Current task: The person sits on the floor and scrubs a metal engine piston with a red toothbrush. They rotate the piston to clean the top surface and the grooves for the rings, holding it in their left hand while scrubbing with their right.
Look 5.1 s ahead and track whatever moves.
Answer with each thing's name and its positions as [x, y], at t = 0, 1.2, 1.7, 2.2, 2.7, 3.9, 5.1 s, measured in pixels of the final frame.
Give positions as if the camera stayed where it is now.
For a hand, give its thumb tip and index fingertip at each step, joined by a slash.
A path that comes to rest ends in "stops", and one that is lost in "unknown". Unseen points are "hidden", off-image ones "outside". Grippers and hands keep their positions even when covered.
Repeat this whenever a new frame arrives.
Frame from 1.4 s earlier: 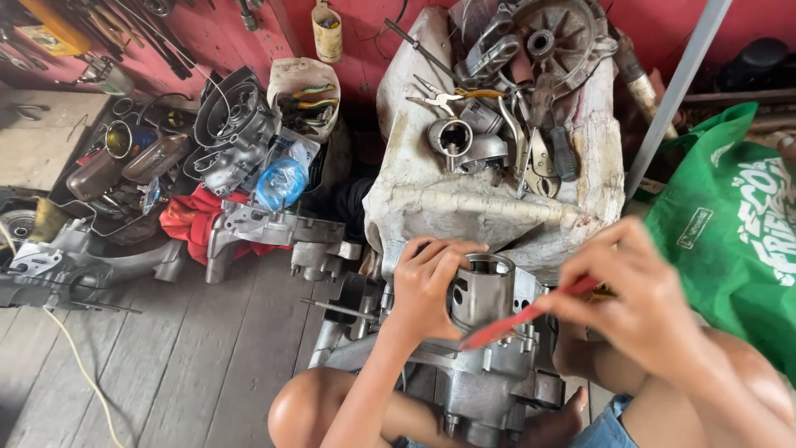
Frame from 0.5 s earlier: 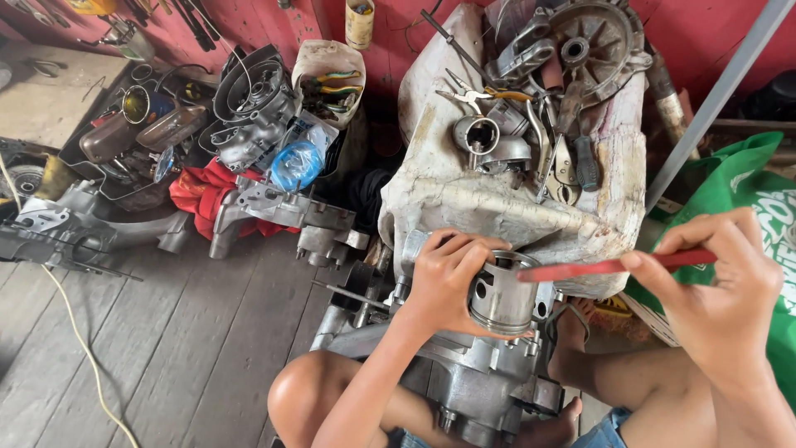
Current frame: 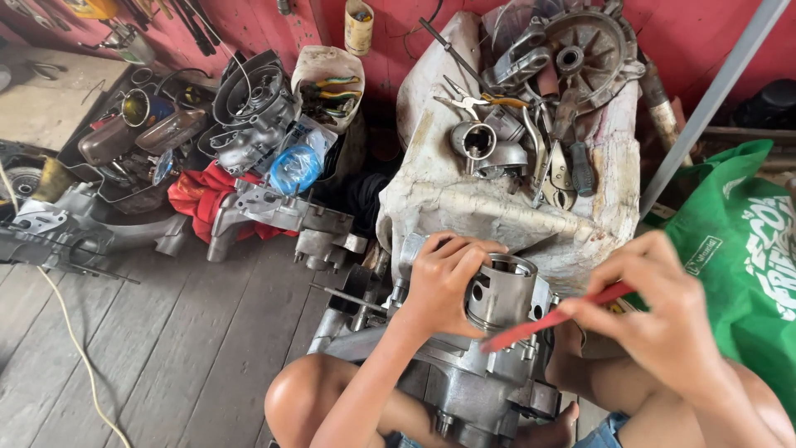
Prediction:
red toothbrush: [556, 317] [564, 296] [598, 264] [546, 310] [591, 265] [551, 318] hidden
left hand: [500, 319]/[481, 270] [523, 319]/[482, 271] [522, 317]/[481, 271] [515, 315]/[481, 270] [521, 318]/[481, 270] [510, 318]/[482, 273] [528, 320]/[490, 275]
right hand: [569, 310]/[591, 293] [578, 287]/[599, 274] [607, 255]/[643, 254] [561, 303]/[584, 285] [605, 259]/[639, 252] [564, 311]/[588, 293] outside

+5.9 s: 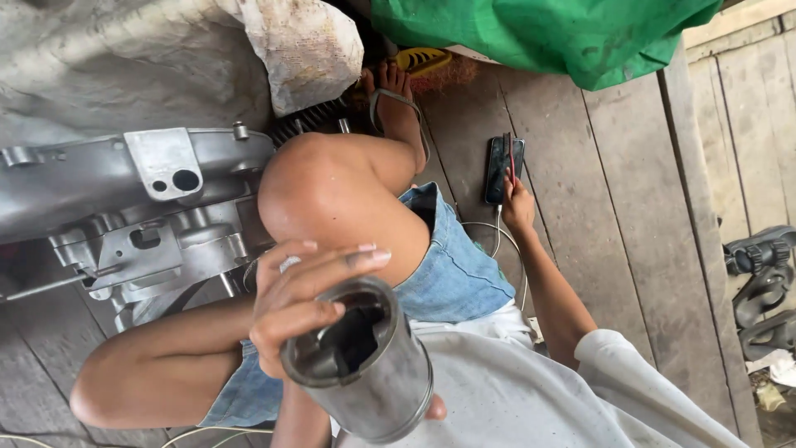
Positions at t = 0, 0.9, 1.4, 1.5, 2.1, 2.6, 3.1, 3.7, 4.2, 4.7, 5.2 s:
metal engine piston: [361, 361] [318, 393] [184, 391] [143, 373] [116, 179] [116, 158] [117, 180] [126, 174] [155, 158] [170, 157] [179, 151]
red toothbrush: [510, 165] [586, 171] [633, 53] outside outside [119, 110] [160, 150] [417, 156] hidden hidden hidden
left hand: [438, 377]/[332, 316] [292, 370]/[287, 354] [301, 399]/[158, 330] [274, 363]/[83, 332] [211, 201]/[73, 154] [202, 166]/[68, 127] [202, 189]/[55, 163] [208, 175]/[72, 122] [247, 160]/[48, 107] [241, 174]/[88, 122] [260, 176]/[81, 113]
right hand: [507, 179]/[506, 175] [572, 177]/[557, 175] [641, 65]/[570, 78] outside outside/[35, 89] [132, 78]/[150, 41] [172, 119]/[182, 91] [419, 175]/[420, 187] [443, 207]/[446, 199] [457, 205]/[463, 201] [454, 215]/[462, 214]

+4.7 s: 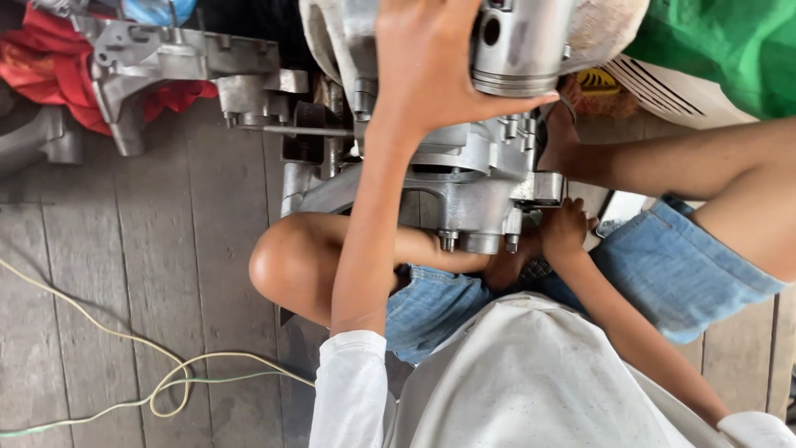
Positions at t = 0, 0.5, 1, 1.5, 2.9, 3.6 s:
metal engine piston: [521, 40] [517, 40] [512, 53] [509, 57] [503, 29] [506, 33]
red toothbrush: hidden hidden hidden hidden [571, 63] outside
left hand: [554, 80]/outside [546, 93]/outside [547, 94]/outside [543, 94]/outside [532, 61]/outside [535, 55]/[477, 4]
right hand: [554, 214]/[560, 212] [559, 220]/[565, 221] [557, 225]/[561, 223] [562, 221]/[560, 221] [599, 23]/[622, 15] outside

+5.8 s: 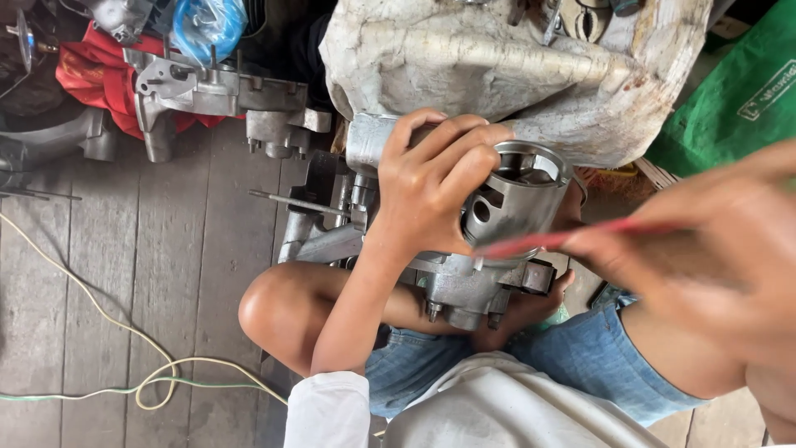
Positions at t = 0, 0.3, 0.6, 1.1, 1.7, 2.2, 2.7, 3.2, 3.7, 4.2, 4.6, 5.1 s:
red toothbrush: [578, 235] [575, 255] [663, 178] [640, 181] [611, 184] [663, 132] [612, 213] [560, 264] [568, 222] [633, 169] [647, 163] [577, 244]
left hand: [519, 203]/[485, 171] [525, 220]/[484, 174] [528, 211]/[484, 172] [521, 214]/[480, 168] [519, 198]/[482, 162] [512, 201]/[484, 165] [513, 202]/[490, 169] [518, 209]/[489, 175] [505, 193]/[485, 172] [509, 204]/[483, 167] [512, 207]/[487, 171] [512, 216]/[485, 172]
right hand: [640, 241]/[643, 222] [573, 252]/[609, 243] [655, 213]/[675, 193] unknown

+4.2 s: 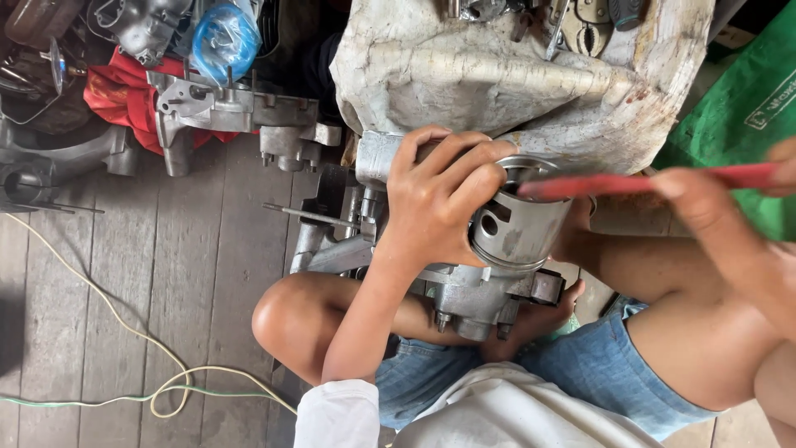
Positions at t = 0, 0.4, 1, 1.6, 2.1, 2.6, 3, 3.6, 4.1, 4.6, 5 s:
red toothbrush: [647, 183] [659, 179] [588, 260] [658, 152] [657, 171] [637, 217] [662, 165] [528, 291] [548, 302] [544, 299] [549, 295]
left hand: [519, 219]/[493, 183] [523, 222]/[497, 187] [523, 231]/[496, 188] [523, 226]/[491, 186] [527, 227]/[491, 185] [534, 238]/[493, 187] [539, 235]/[492, 183] [515, 221]/[490, 182] [522, 223]/[491, 180] stops
right hand: [658, 230]/[625, 228] [660, 215]/[602, 196] [565, 260]/[622, 258] [743, 136]/[751, 151] [736, 110]/[741, 151] [701, 156]/[740, 165] [721, 109]/[762, 133] [546, 218]/[589, 227] [564, 219]/[584, 229] [560, 207]/[587, 222] [587, 212]/[612, 230]

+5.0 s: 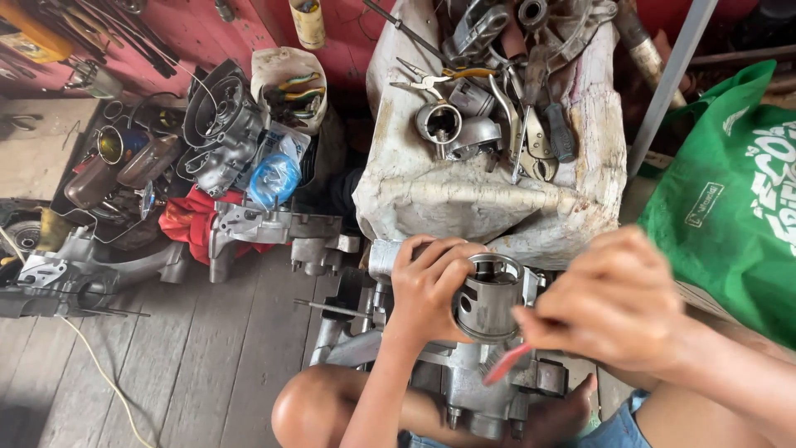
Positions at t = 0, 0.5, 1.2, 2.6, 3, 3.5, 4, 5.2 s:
red toothbrush: [516, 353] [500, 364] [549, 272] [505, 349] [513, 339] [520, 312] [630, 286] [626, 398]
left hand: [497, 306]/[470, 274] [501, 312]/[469, 279] [516, 315]/[471, 282] [504, 312]/[474, 275] [507, 313]/[475, 276] [514, 314]/[474, 276] [520, 312]/[474, 270] [514, 327]/[467, 270]
right hand: [534, 288]/[551, 298] [497, 303]/[512, 307] [555, 232]/[569, 231] [510, 294]/[523, 297] [520, 284]/[537, 285] [528, 262]/[550, 261] [587, 265]/[588, 255] [597, 393]/[596, 376]

